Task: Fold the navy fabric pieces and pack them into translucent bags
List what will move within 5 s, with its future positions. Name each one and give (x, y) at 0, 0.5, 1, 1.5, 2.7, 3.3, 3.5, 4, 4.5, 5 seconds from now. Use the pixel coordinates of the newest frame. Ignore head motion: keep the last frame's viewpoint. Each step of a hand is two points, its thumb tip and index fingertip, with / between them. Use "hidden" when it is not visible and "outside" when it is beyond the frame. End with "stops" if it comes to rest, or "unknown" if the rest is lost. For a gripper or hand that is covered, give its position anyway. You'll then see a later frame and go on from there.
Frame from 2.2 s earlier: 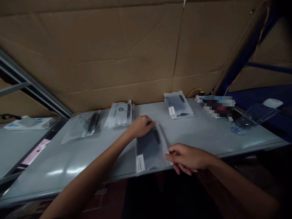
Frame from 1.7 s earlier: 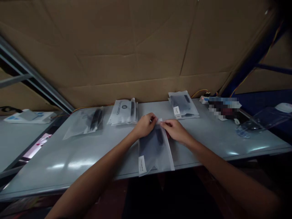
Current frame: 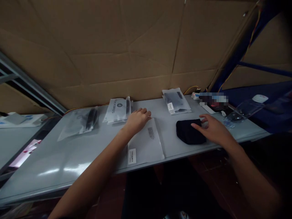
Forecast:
translucent zip bag with white label: (145, 144) (126, 136) (117, 138) stops
navy fabric piece: (190, 131) (168, 136) (168, 132) (169, 135) (173, 136) (176, 143) (173, 140) (171, 140) (175, 142) (175, 141)
left hand: (150, 119)/(150, 120) (131, 140)/(141, 133) (159, 144)/(158, 131) (156, 145)/(158, 135) (150, 149)/(151, 148) (162, 138)/(164, 138) (159, 120)/(160, 120) (159, 118)/(156, 119) (160, 141)/(163, 139) (142, 157)/(148, 152)
right hand: (193, 125)/(199, 116) (169, 142)/(168, 135) (178, 123)/(178, 123) (172, 134)/(176, 128) (206, 138)/(209, 136) (202, 133)/(199, 132) (196, 114)/(195, 115) (187, 114)/(187, 114) (206, 139)/(202, 133) (217, 145)/(209, 141)

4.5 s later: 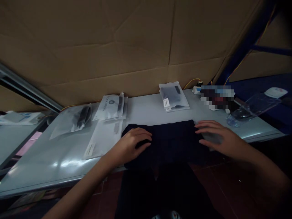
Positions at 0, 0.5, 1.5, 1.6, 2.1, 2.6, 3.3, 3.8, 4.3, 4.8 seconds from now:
translucent zip bag with white label: (104, 138) (104, 138) (104, 138) (104, 138) (104, 138) (104, 138) (126, 142) (145, 135) (137, 139) (139, 139)
navy fabric piece: (165, 143) (164, 143) (177, 131) (170, 132) (162, 136) (154, 134) (192, 139) (149, 161) (145, 148) (141, 137)
left hand: (148, 142)/(152, 141) (125, 160)/(132, 155) (152, 149)/(156, 141) (152, 150)/(157, 142) (147, 155)/(152, 146) (125, 147)/(127, 142) (115, 170)/(131, 156) (131, 153)/(149, 137) (141, 154)/(152, 137) (136, 173)/(142, 168)
right hand: (201, 141)/(197, 134) (214, 147)/(205, 142) (198, 112)/(202, 108) (184, 117)/(188, 110) (180, 130)/(187, 131) (144, 147)/(145, 137) (187, 143)/(185, 133) (158, 156)/(145, 149) (143, 134)/(139, 139) (155, 156)/(153, 157)

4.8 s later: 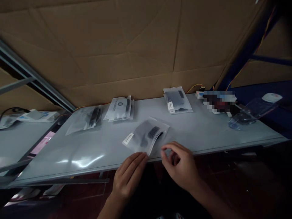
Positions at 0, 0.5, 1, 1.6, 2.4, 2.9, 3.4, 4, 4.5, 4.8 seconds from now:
translucent zip bag with white label: (147, 136) (148, 140) (151, 142) (146, 109) (145, 106) stops
navy fabric piece: (148, 135) (150, 139) (150, 141) (147, 108) hidden hidden hidden hidden hidden hidden
translucent zip bag with white label: (177, 100) (177, 100) (177, 100) (177, 100) (167, 108) (155, 137) (142, 120) (150, 135) (147, 140) (117, 151)
navy fabric piece: hidden hidden hidden hidden (165, 106) (153, 136) (140, 119) (149, 134) (162, 119) (183, 131)
left hand: (143, 167)/(150, 161) (157, 170)/(161, 166) (164, 167)/(169, 161) (150, 114)/(155, 108) (148, 103)/(149, 100) (155, 110)/(151, 117) (139, 98)/(136, 106) (151, 108)/(148, 115) (141, 109)/(141, 115) (126, 122)/(126, 124)
right hand: (161, 151)/(159, 153) (157, 147)/(161, 154) (158, 118)/(160, 123) (171, 112)/(169, 117) (171, 96)/(172, 101) (154, 110)/(159, 116) (153, 124)/(161, 126) (150, 124)/(154, 127) (165, 112)/(165, 112) (183, 122)/(184, 123)

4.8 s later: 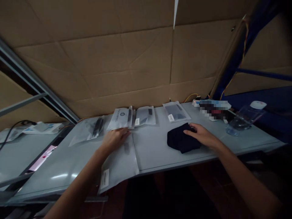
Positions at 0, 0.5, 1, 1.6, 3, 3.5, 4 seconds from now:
translucent zip bag with white label: (120, 161) (109, 152) stops
navy fabric piece: (183, 138) (171, 147) (169, 146) (167, 142) (168, 150) (164, 151) (168, 149)
left hand: (129, 131)/(128, 133) (169, 162)/(170, 161) (152, 151)/(153, 147) (135, 148)/(141, 140) (156, 142)/(158, 143) (156, 126)/(155, 127) (155, 138)/(156, 132)
right hand: (182, 129)/(184, 130) (181, 152)/(173, 144) (186, 133)/(189, 135) (190, 133)/(190, 133) (196, 139)/(192, 138) (183, 123)/(185, 125) (195, 133)/(193, 130)

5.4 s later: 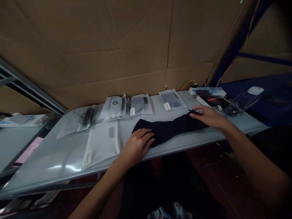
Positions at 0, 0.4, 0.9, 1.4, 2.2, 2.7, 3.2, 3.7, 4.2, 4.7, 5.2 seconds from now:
translucent zip bag with white label: (102, 144) (102, 144) (102, 144) (102, 144) (130, 137) (147, 126) (148, 130) (156, 136) (162, 134) stops
navy fabric piece: (168, 128) (156, 130) (163, 129) (156, 131) (185, 131) (156, 150) (153, 136) (160, 135) (163, 133) (160, 132) (160, 133)
left hand: (153, 139)/(156, 136) (155, 146)/(159, 142) (148, 146)/(152, 141) (144, 145)/(148, 144) (124, 158)/(137, 148) (136, 148)/(156, 130) (148, 148)/(157, 130) (152, 153)/(158, 151) (167, 157)/(173, 152) (168, 154)/(173, 150) (171, 153)/(176, 150)
right hand: (191, 113)/(192, 111) (166, 123)/(171, 116) (180, 121)/(186, 124) (154, 143)/(155, 128) (184, 127)/(181, 121) (158, 141)/(148, 137) (153, 137)/(145, 130) (170, 139)/(166, 137) (172, 147)/(174, 145) (172, 146)/(173, 139) (175, 146)/(178, 159)

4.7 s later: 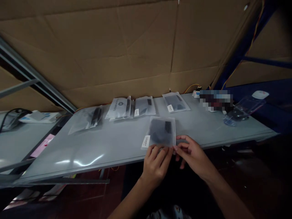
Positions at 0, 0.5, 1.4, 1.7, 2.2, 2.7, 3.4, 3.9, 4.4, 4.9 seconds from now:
translucent zip bag with white label: (160, 133) (161, 134) (163, 140) (158, 128) (144, 103) stops
navy fabric piece: (161, 132) (161, 133) (162, 138) (157, 127) (144, 102) (144, 103) hidden hidden hidden hidden
translucent bag with navy fabric inside: (176, 102) (176, 102) (176, 102) (176, 102) (176, 102) (175, 101) (148, 139) (136, 123) (140, 128) (145, 132)
left hand: (169, 154)/(174, 150) (171, 153)/(176, 151) (172, 161)/(178, 159) (166, 154)/(172, 151) (163, 145)/(166, 139) (164, 144)/(167, 140) (148, 114)/(147, 118) (133, 101)/(132, 107) (139, 105)/(137, 110) (144, 108)/(144, 112)
right hand: (173, 146)/(175, 140) (176, 146)/(179, 159) (168, 116)/(172, 124) (159, 122)/(161, 123) (150, 96)/(155, 99) (174, 94)/(176, 96) (145, 118)/(151, 121) (143, 124)/(153, 128) (144, 118)/(143, 118) (141, 126)/(144, 123)

